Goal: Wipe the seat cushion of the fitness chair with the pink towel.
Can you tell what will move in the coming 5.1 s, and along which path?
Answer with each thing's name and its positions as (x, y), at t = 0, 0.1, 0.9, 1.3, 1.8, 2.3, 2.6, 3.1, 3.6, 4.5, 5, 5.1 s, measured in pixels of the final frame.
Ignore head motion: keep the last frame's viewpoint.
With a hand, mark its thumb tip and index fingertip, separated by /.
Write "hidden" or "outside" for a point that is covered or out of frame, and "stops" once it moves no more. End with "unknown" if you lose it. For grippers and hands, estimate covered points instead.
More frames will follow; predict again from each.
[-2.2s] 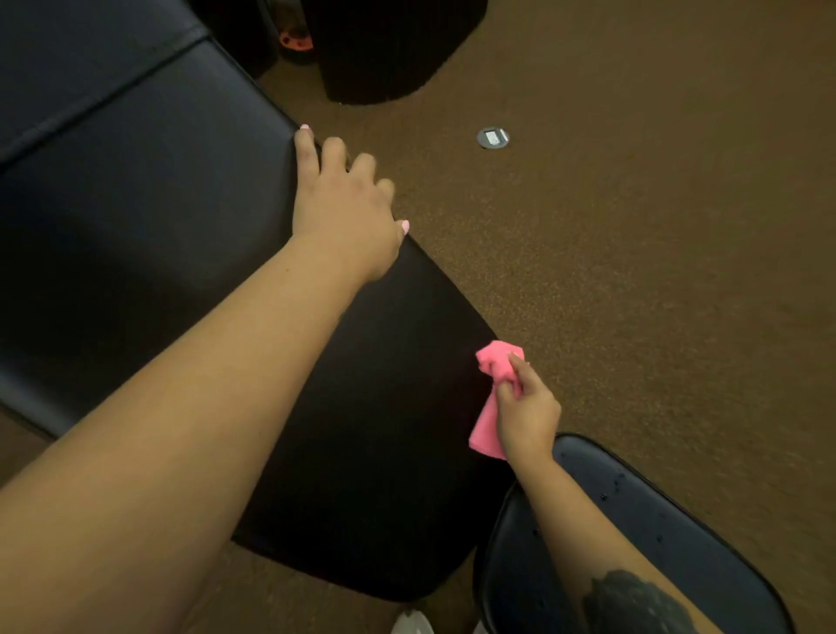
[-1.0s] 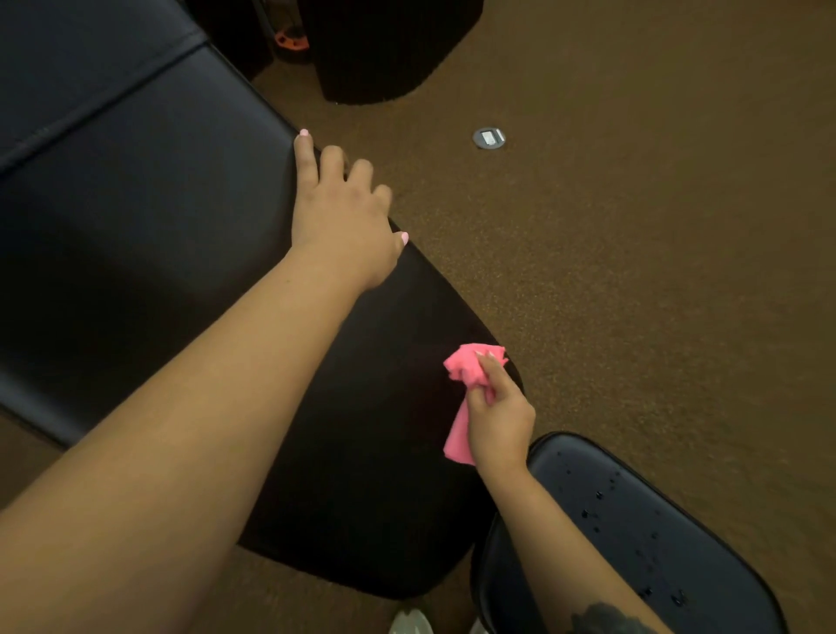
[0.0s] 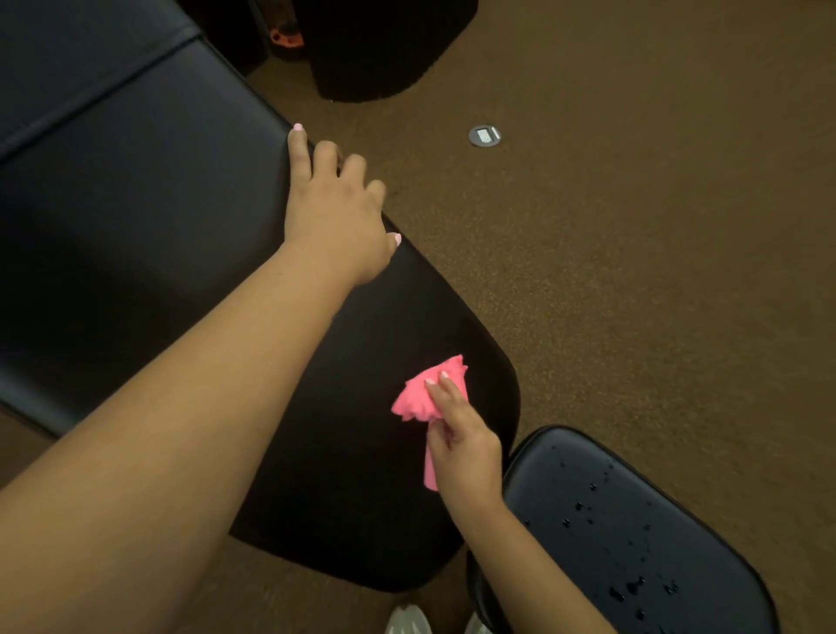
pink towel: (430, 408) (444, 398) (411, 409) (433, 409) (420, 425) (421, 453) (390, 484) (400, 481) (437, 433) (450, 354) (452, 351) (438, 354)
left hand: (401, 228)/(371, 178) (401, 229)/(372, 180) (398, 229)/(368, 178) (389, 235)/(372, 171) (305, 348)/(297, 297) (271, 411)/(183, 352) (283, 408)/(179, 358) (261, 408)/(169, 369) (199, 398)/(70, 412) (221, 396)/(97, 400) stops
right hand: (434, 422)/(428, 377) (448, 404)/(448, 361) (410, 427)/(407, 378) (433, 413)/(436, 370) (421, 427)/(426, 383) (424, 456)/(431, 412) (393, 494)/(391, 444) (402, 493)/(402, 441) (439, 445)/(435, 399) (452, 369)/(446, 329) (455, 362)/(449, 324) (434, 377)/(421, 338)

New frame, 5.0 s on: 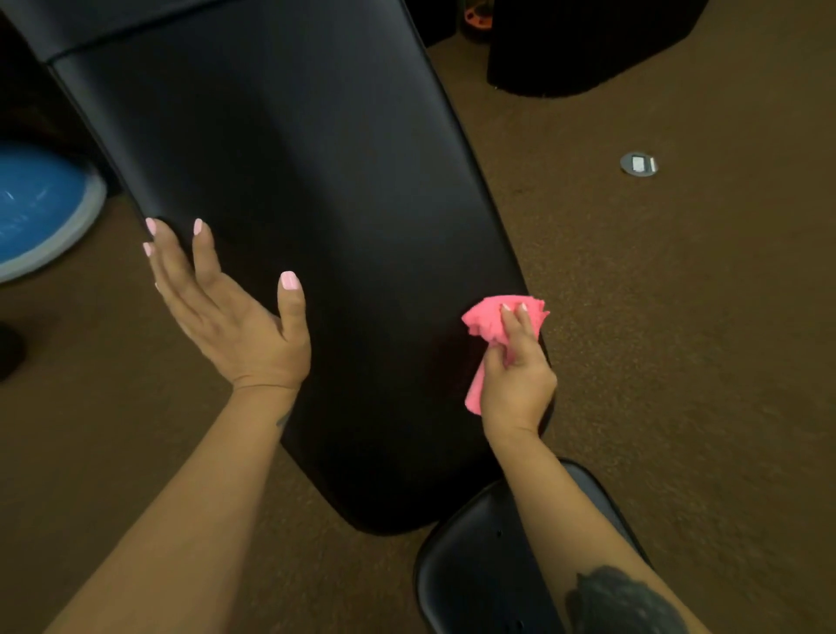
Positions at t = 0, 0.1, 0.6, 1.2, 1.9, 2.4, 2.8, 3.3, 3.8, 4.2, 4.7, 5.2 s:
pink towel: (496, 336) (480, 330) (464, 329) (424, 393) (411, 459) (411, 477) (374, 481) (382, 513) (421, 510) (439, 487) (454, 465) (477, 445)
left hand: (276, 265)/(190, 226) (274, 265)/(193, 225) (257, 313)/(171, 295) (321, 434)/(249, 413) (318, 480)/(265, 431) (317, 486)/(267, 433) (318, 489)/(269, 431) (326, 516)/(287, 452) (340, 521)/(288, 474) (391, 555)/(363, 526) (419, 553)/(415, 529) (419, 548)/(413, 524)
right hand: (495, 347)/(505, 309) (468, 351)/(471, 308) (454, 353)/(451, 309) (410, 422)/(395, 375) (412, 488)/(381, 454) (416, 493)/(395, 445) (374, 513)/(348, 463) (385, 531)/(373, 476) (430, 501)/(450, 465) (451, 482)/(479, 451) (469, 456)/(494, 430) (489, 438)/(511, 412)

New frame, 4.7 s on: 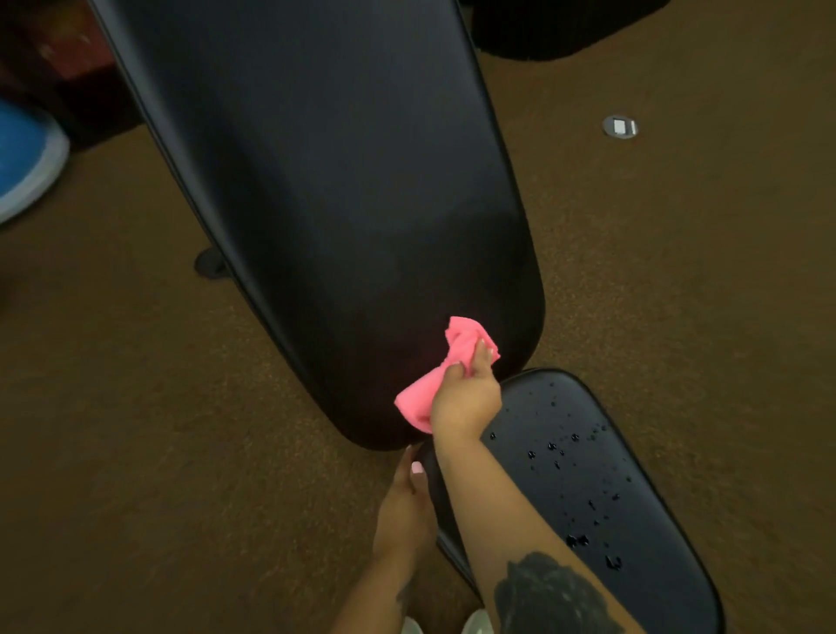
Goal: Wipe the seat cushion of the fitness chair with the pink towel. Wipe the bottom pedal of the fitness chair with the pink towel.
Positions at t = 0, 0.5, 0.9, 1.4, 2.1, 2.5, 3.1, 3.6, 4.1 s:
pink towel: (447, 374) (469, 356) (482, 328) (494, 325) (487, 438) (501, 456) (477, 469) (487, 486) (520, 507)
left hand: (414, 455)/(408, 440) (413, 452)/(406, 437) (412, 453)/(408, 438) (412, 452)/(409, 442) (413, 461)/(403, 443) (414, 479)/(399, 454) (415, 482)/(413, 462) (412, 494)/(393, 465) (438, 510)/(397, 494)
right hand: (462, 363)/(486, 340) (481, 347)/(503, 323) (489, 325)/(506, 294) (499, 321)/(510, 285) (466, 470)/(455, 409) (472, 504)/(475, 410) (462, 523)/(443, 432) (472, 523)/(449, 445) (498, 548)/(474, 470)

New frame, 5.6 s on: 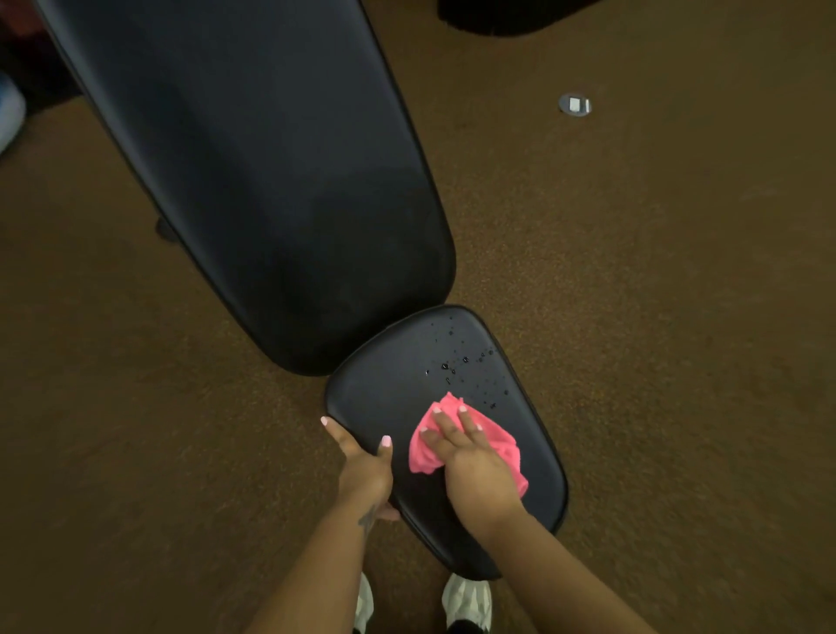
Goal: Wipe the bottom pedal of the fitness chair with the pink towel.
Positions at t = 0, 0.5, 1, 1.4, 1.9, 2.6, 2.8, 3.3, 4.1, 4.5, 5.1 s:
pink towel: (466, 441) (481, 454) (483, 480) (494, 502) (494, 530) (519, 521) (490, 518) (515, 499) (537, 503) (512, 464) (512, 454)
left hand: (385, 436)/(315, 414) (385, 438)/(317, 415) (384, 439)/(318, 413) (387, 438)/(320, 414) (406, 458)/(336, 424) (428, 482)/(344, 433) stops
right hand: (459, 455)/(421, 413) (474, 467)/(434, 426) (474, 498)/(431, 455) (480, 543)/(437, 491) (492, 557)/(443, 505) (509, 539)/(475, 481) (480, 537)/(447, 482) (506, 519)/(473, 463) (529, 521)/(495, 471) (500, 477)/(470, 427) (500, 464)/(468, 418)

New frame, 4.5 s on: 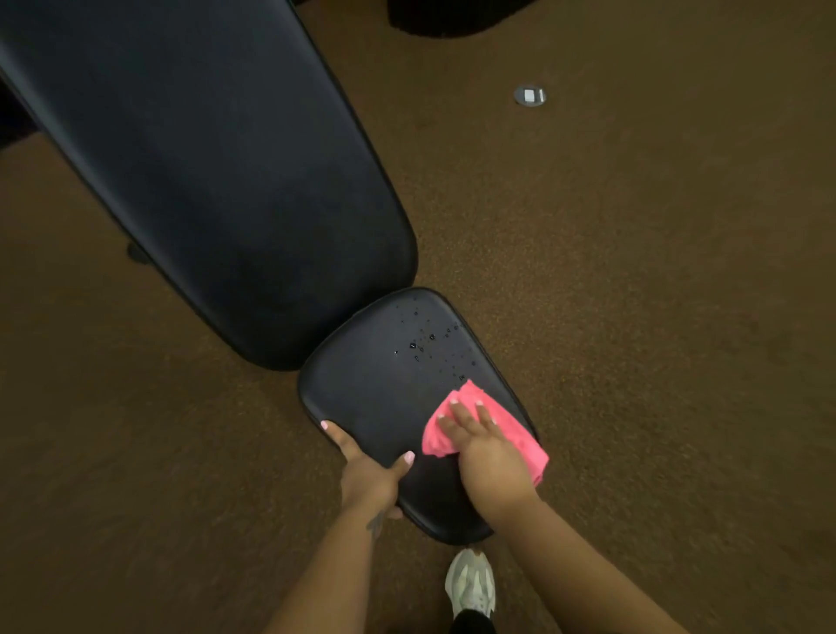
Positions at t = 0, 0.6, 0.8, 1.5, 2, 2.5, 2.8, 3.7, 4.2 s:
pink towel: (483, 429) (482, 419) (506, 427) (503, 399) (493, 389) (480, 387) (461, 361) (473, 375) (455, 378)
left hand: (405, 455)/(317, 417) (405, 455)/(317, 417) (406, 454)/(317, 415) (406, 455)/(320, 418) (406, 456)/(318, 420) (405, 452)/(309, 417) (410, 449)/(313, 422) (342, 411)/(310, 432) (342, 410)/(310, 432)
right hand: (473, 442)/(441, 399) (472, 429)/(438, 390) (488, 455)/(472, 397) (496, 410)/(467, 369) (480, 414)/(454, 364) (471, 416)/(442, 365) (450, 373)/(423, 337) (463, 391)/(435, 357) (446, 393)/(413, 362)

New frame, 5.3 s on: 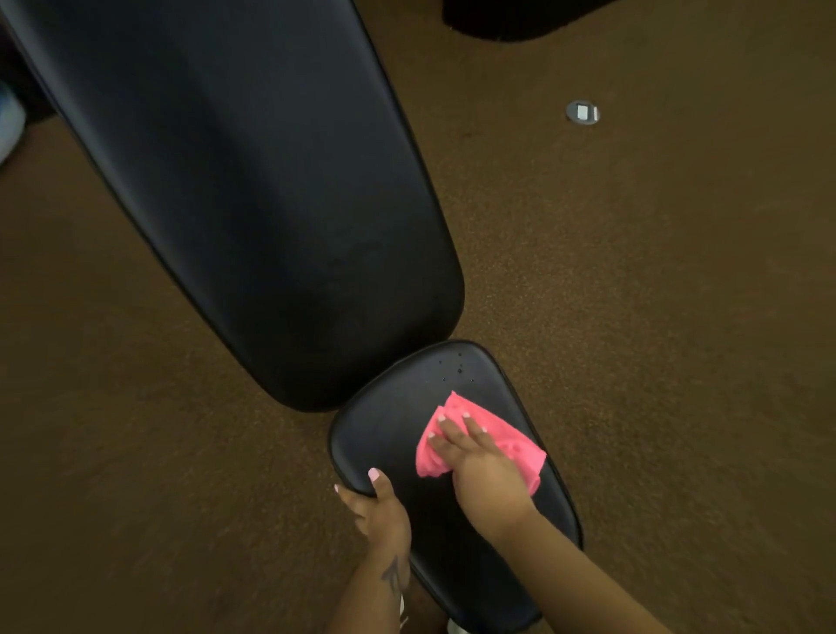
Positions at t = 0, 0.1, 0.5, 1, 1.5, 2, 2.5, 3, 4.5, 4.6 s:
pink towel: (479, 441) (493, 456) (484, 416) (497, 412) (504, 416) (491, 413) (473, 404) (473, 376) (496, 397) (491, 383)
left hand: (372, 469)/(336, 486) (372, 470)/(336, 487) (371, 472)/(337, 487) (354, 438)/(315, 448) (350, 431)/(319, 446) stops
right hand: (465, 465)/(432, 416) (481, 474)/(444, 433) (465, 429)/(441, 385) (478, 422)/(457, 379) (471, 464)/(470, 389) (472, 431)/(448, 390) (455, 421)/(428, 385) (451, 388)/(436, 345) (471, 431)/(456, 371) (467, 408)/(455, 352)

